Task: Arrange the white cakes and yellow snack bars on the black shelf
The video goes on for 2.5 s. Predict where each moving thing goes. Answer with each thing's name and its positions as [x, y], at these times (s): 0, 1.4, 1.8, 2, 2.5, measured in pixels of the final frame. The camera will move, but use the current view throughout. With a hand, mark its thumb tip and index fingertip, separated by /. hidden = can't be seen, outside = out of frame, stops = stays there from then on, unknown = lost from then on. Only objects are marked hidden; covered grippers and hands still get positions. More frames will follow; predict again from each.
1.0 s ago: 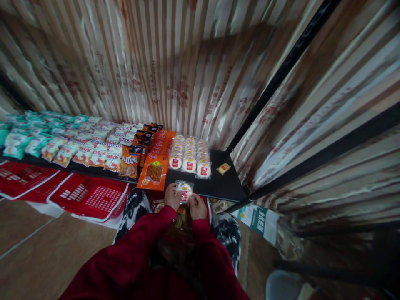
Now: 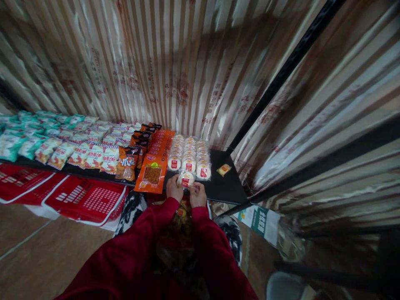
wrapped round white cake: [186, 180] [189, 171] stops
right hand: [191, 186]/[194, 184] [191, 183]/[190, 176] stops

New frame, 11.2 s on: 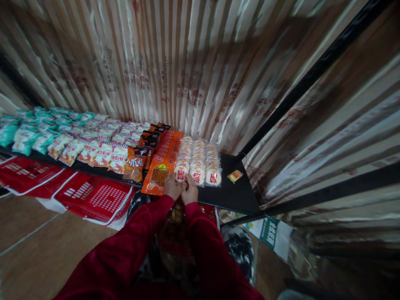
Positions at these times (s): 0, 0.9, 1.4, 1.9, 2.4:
left hand: [177, 182]/[177, 174] [183, 188]/[187, 179] [184, 189]/[186, 177] [184, 191]/[187, 177] [184, 191]/[187, 181]
right hand: [184, 183]/[183, 175] [195, 186]/[192, 179] [199, 189]/[194, 179] stops

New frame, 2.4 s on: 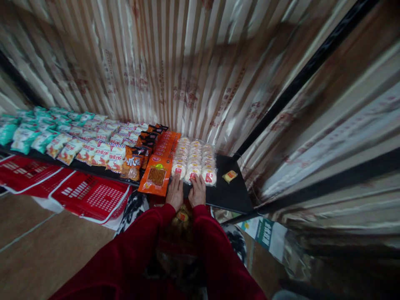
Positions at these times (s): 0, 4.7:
left hand: [180, 190]/[183, 180] [174, 224]/[177, 211]

